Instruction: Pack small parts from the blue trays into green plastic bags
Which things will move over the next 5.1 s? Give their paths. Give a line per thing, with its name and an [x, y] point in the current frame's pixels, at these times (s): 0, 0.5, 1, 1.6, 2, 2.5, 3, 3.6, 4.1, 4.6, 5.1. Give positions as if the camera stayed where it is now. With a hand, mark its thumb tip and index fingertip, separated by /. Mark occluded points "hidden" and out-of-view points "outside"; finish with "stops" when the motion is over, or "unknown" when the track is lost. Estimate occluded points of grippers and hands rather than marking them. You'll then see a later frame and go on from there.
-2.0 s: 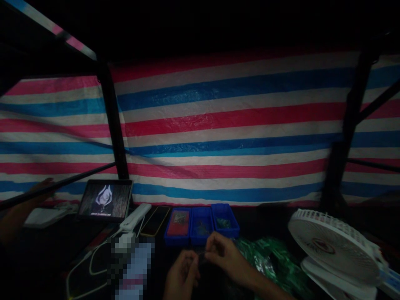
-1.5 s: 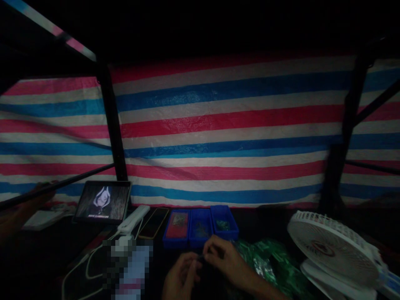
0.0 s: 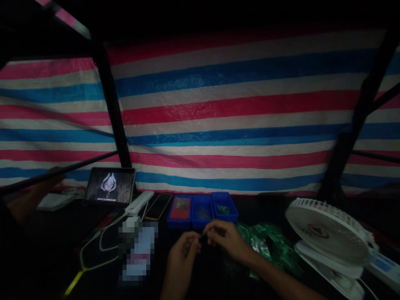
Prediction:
small clear plastic bag: [203, 238] [203, 237] [204, 234] [204, 212] [204, 212] [204, 212] [204, 212] hidden hidden hidden hidden
small clear plastic bag: hidden hidden hidden hidden hidden [215, 262] [206, 247] [204, 245] [203, 243] [202, 238] [203, 237]
left hand: [200, 238]/[200, 239] [198, 238]/[200, 235] [199, 238]/[201, 234] [198, 239]/[200, 232] [204, 245]/[208, 238] [219, 274]/[219, 266] [200, 243]/[203, 248] [200, 241]/[200, 243] [201, 242]/[202, 247] stops
right hand: [206, 232]/[204, 234] [208, 230]/[206, 231] [208, 231]/[207, 232] [213, 222]/[208, 212] [213, 221]/[209, 207] [216, 218]/[214, 210] [214, 220]/[211, 219] [205, 237]/[207, 239] [204, 241]/[206, 243] [206, 235]/[207, 238] [206, 235]/[207, 237]

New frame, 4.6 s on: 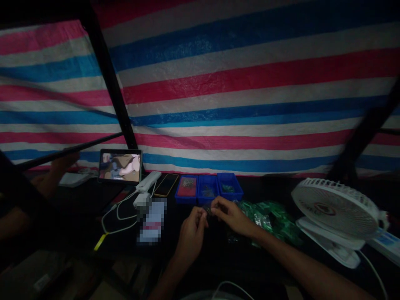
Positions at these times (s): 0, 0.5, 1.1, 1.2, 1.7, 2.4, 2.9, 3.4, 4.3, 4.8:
small clear plastic bag: [208, 212] [208, 211] [212, 213] [211, 214] [210, 217] [209, 210] [209, 211] [213, 213] [214, 217] [214, 218]
left hand: [205, 214]/[207, 221] [204, 213]/[206, 220] [205, 213]/[207, 214] [205, 214]/[206, 213] [206, 213]/[209, 215] [205, 214]/[206, 210] [206, 215]/[209, 216] [210, 218]/[212, 217] [212, 220]/[215, 222] [210, 218]/[213, 220]
right hand: [212, 209]/[213, 212] [212, 209]/[212, 211] [215, 202]/[211, 208] [213, 205]/[211, 210] [211, 212]/[212, 210] [211, 211]/[213, 209] [210, 213]/[211, 212] [217, 214]/[217, 213] stops

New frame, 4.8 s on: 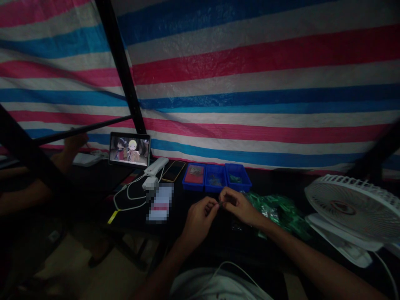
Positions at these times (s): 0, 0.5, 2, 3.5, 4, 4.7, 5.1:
small clear plastic bag: [221, 206] [218, 204] [218, 201] [218, 200] [215, 180] stops
left hand: [217, 206]/[220, 208] [215, 205]/[216, 207] [203, 203]/[210, 204] [213, 203]/[215, 201] [211, 201]/[211, 191] [228, 227]/[227, 219] [225, 223]/[227, 219]
right hand: [223, 205]/[224, 204] [219, 202]/[221, 203] [220, 197]/[221, 199] [222, 196]/[219, 197] [225, 192]/[218, 181] [228, 186]/[225, 179] [227, 186]/[224, 182]

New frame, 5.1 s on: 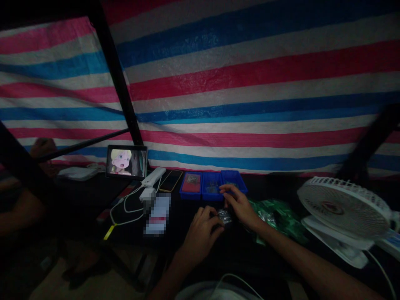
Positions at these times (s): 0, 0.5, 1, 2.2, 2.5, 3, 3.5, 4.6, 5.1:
small clear plastic bag: [224, 217] [221, 220] [217, 218] [213, 216] [214, 217] stops
left hand: [223, 231]/[225, 227] [221, 228]/[227, 223] [211, 211]/[213, 212] [208, 211]/[210, 211] [208, 210]/[209, 213] [211, 210]/[212, 215] [212, 211]/[212, 217] [212, 211]/[215, 217] [212, 212]/[215, 212]
right hand: [223, 193]/[220, 189] [223, 193]/[220, 190] [221, 194]/[218, 193] [214, 210]/[216, 212] stops

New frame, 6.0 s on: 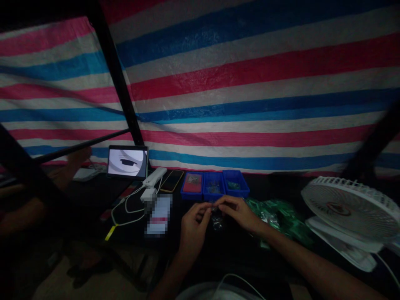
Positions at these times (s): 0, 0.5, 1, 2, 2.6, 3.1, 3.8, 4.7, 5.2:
small clear plastic bag: [217, 216] [215, 212] [212, 204] [212, 188] [212, 188] [212, 188] hidden hidden hidden
small clear plastic bag: hidden hidden hidden [218, 221] [212, 215] [213, 212] stops
left hand: [210, 210]/[213, 207] [211, 211]/[210, 207] [207, 209]/[206, 203] [214, 216]/[217, 220] [206, 210]/[208, 203] [210, 212]/[210, 213] [213, 213]/[213, 214] stops
right hand: [218, 206]/[215, 207] [215, 212]/[218, 209] [218, 204]/[212, 199] [221, 200]/[215, 193] [215, 214]/[215, 215] [216, 210]/[216, 212] [215, 212]/[217, 212] stops

